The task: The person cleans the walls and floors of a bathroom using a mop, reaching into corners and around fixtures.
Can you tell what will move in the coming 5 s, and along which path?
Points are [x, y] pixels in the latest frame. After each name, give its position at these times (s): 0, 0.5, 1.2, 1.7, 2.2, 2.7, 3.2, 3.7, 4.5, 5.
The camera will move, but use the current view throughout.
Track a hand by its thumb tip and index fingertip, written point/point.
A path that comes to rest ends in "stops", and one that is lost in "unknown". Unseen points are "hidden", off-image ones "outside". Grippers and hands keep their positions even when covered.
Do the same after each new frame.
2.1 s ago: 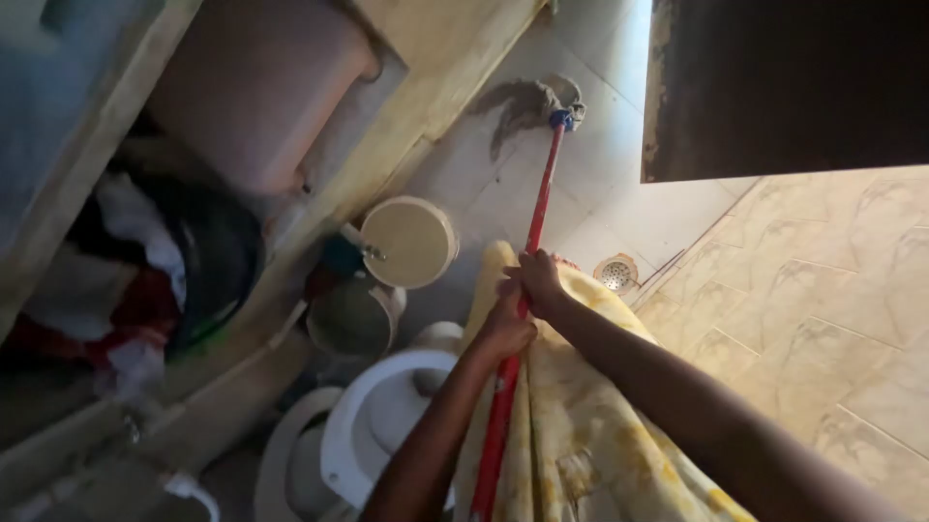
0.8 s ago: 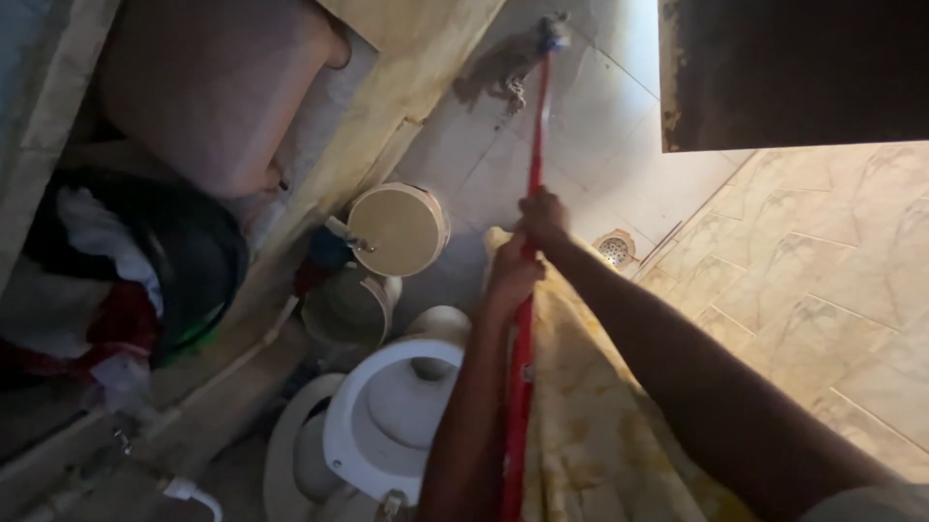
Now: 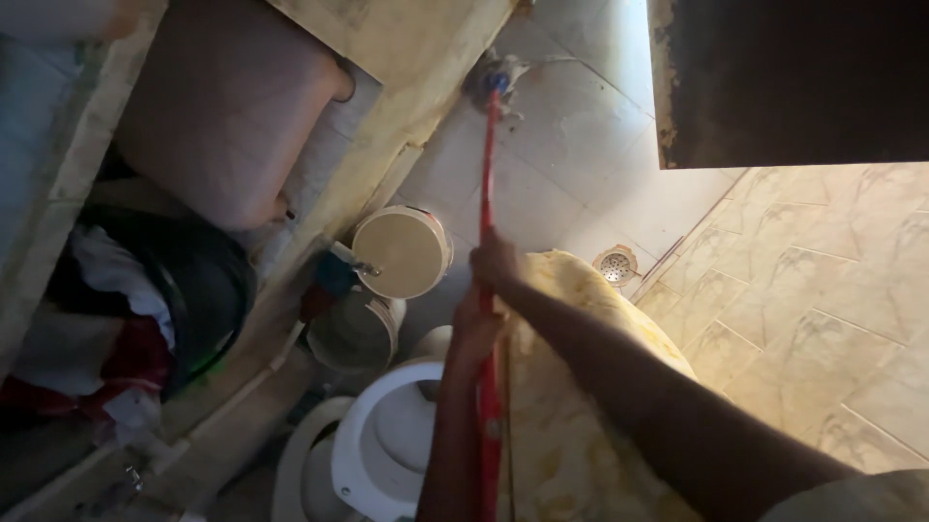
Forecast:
red-handled string mop: [488, 246] [554, 223] [542, 217] [545, 220] [548, 148] [510, 142] [511, 198] [446, 313] [392, 276] [392, 276]
small metal tap handle: [364, 268] [364, 268] [364, 268] [364, 268] [364, 268] [364, 268] [364, 268] [364, 268] [248, 191] [224, 176]
left hand: [497, 316]/[488, 277] [555, 279]/[555, 239] [546, 279]/[539, 233] [554, 311]/[529, 240] [539, 221]/[536, 161] [508, 238]/[509, 169] [523, 262]/[520, 200] [510, 328]/[496, 294] [259, 311]/[254, 274] [249, 316]/[241, 268]
right hand: [478, 247]/[485, 235] [539, 220]/[542, 220] [519, 233]/[519, 219] [519, 224]/[518, 224] [534, 154]/[535, 154] [507, 170]/[513, 169] [512, 192]/[543, 146] [406, 259]/[391, 237] [286, 214]/[247, 205] [252, 193]/[242, 187]

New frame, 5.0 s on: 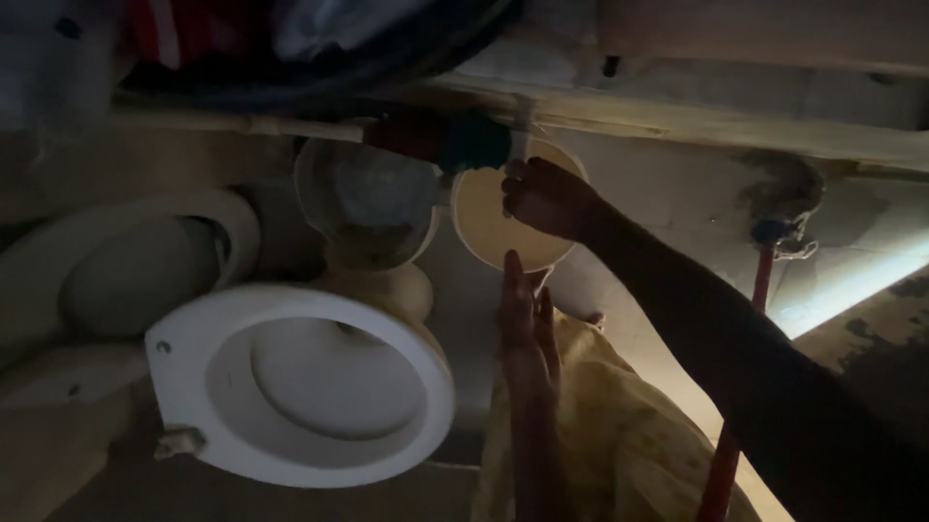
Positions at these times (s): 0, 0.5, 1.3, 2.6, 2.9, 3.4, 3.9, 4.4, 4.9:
red-handled string mop: [752, 326] [752, 326] [658, 318] [780, 293] [761, 295] [735, 304] [743, 286] [743, 249] [764, 224]
small metal tap handle: [514, 186] [507, 182] [540, 312] stops
left hand: [518, 293]/[508, 254] [550, 288]/[539, 258] [654, 336]/[646, 321] [753, 343]/[748, 304] [731, 355]/[726, 321] [697, 370]/[691, 336] [709, 349]/[705, 314] [708, 305]/[705, 279] [729, 275]/[731, 256]
right hand: [520, 212]/[514, 204] [507, 204]/[507, 184] [609, 337]/[605, 336] [737, 297]/[730, 299] [705, 310]/[704, 310] [685, 318]/[678, 320] [692, 300]/[686, 301] [698, 267]/[690, 270] [723, 243]/[714, 244]

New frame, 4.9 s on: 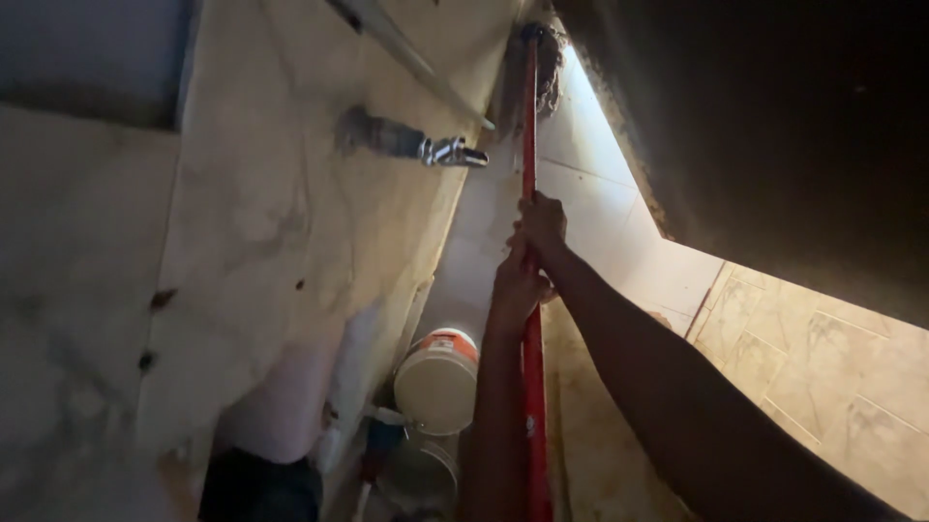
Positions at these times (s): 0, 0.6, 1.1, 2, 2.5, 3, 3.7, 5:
red-handled string mop: [528, 225] [535, 246] [549, 329] [526, 268] [550, 207] [539, 271] [572, 365] [523, 402]
left hand: [547, 286]/[536, 239] [552, 300]/[535, 259] [553, 389]/[548, 341] [532, 331]/[521, 282] [560, 259]/[550, 212] [557, 340]/[545, 302] [577, 422]/[575, 373] [534, 501]/[531, 440]
right hand: [523, 200]/[517, 205] [528, 222]/[525, 226] [544, 300]/[541, 305] [519, 246]/[517, 251] [543, 186]/[541, 192] [532, 249]/[537, 258] [567, 329]/[562, 336] [514, 375]/[516, 352]

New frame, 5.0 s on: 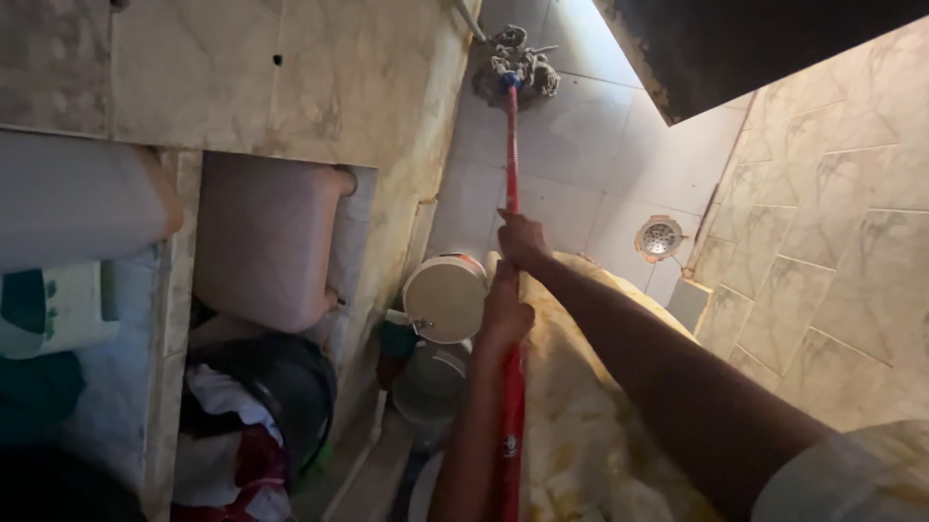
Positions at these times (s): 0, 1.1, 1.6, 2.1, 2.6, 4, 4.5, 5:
red-handled string mop: [512, 239] [488, 245] [540, 242] [612, 257] [509, 252] [642, 265] [560, 256] [514, 263]
left hand: [524, 308]/[518, 256] [498, 320]/[483, 280] [540, 307]/[538, 264] [600, 313]/[604, 265] [514, 338]/[498, 294] [647, 302]/[642, 256] [564, 306]/[560, 269] [524, 318]/[513, 279]
right hand: [505, 229]/[507, 210] [480, 253]/[486, 235] [534, 235]/[541, 208] [604, 246]/[617, 225] [492, 263]/[504, 230] [633, 253]/[643, 255] [546, 255]/[566, 223] [503, 265]/[512, 237]

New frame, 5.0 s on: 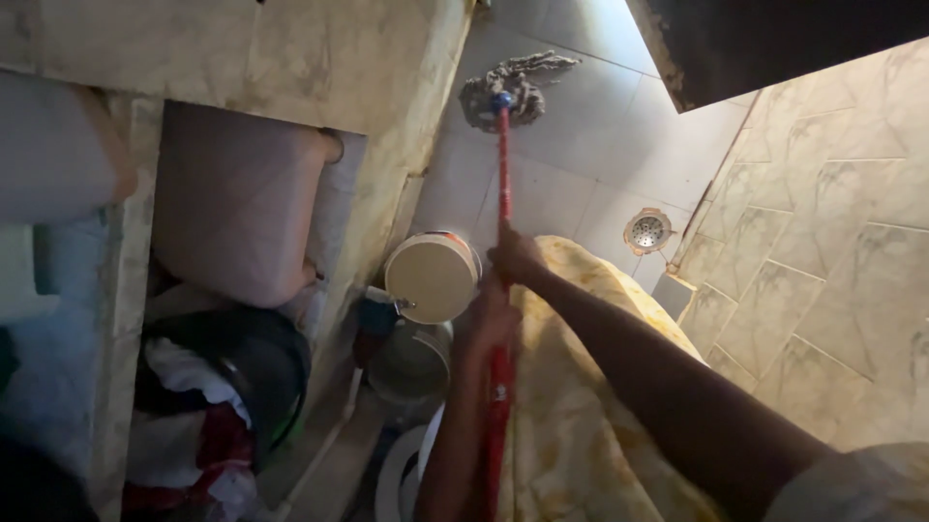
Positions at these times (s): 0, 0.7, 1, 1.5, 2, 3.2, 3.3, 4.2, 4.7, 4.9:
red-handled string mop: [504, 249] [629, 271] [545, 259] [483, 257] [608, 232] [566, 183] [594, 183] [536, 168] [503, 27] [503, 27]
left hand: [509, 309]/[501, 267] [632, 311]/[635, 282] [549, 319]/[546, 282] [496, 321]/[490, 273] [607, 277]/[612, 239] [583, 239]/[579, 200] [612, 242]/[608, 195] [544, 211]/[537, 156] outside outside
right hand: [492, 250]/[504, 220] [616, 259]/[625, 267] [530, 255]/[544, 248] [475, 265]/[489, 251] [594, 236]/[593, 229] [558, 173]/[559, 168] [589, 171]/[589, 162] [491, 64]/[507, 47] outside outside

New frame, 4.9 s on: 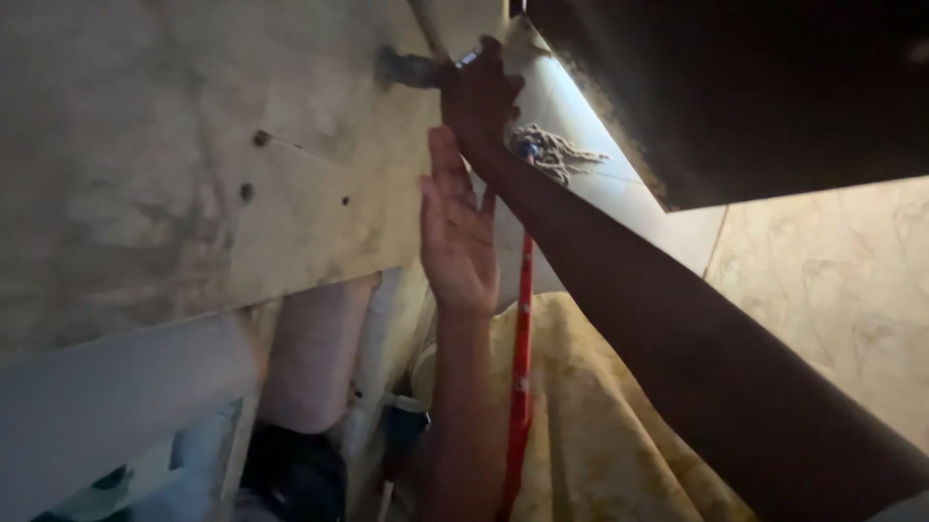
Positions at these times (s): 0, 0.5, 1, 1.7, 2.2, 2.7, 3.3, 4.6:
red-handled string mop: [525, 290] [525, 290] [531, 284] [523, 348] [623, 365] [504, 365] [606, 345] [542, 261]
left hand: [419, 185]/[436, 129] [452, 183]/[450, 141] [522, 288]/[520, 283] [527, 363]/[526, 354] [625, 366]/[620, 365] [491, 388]/[500, 386] [613, 335]/[589, 328] [562, 320]/[534, 260]
right hand: [448, 74]/[487, 47] [480, 76]/[484, 20] [511, 297]/[513, 297] [512, 350]/[501, 360] [625, 350]/[600, 356] [491, 367]/[495, 370] [589, 337]/[595, 333] [539, 238]/[531, 240]

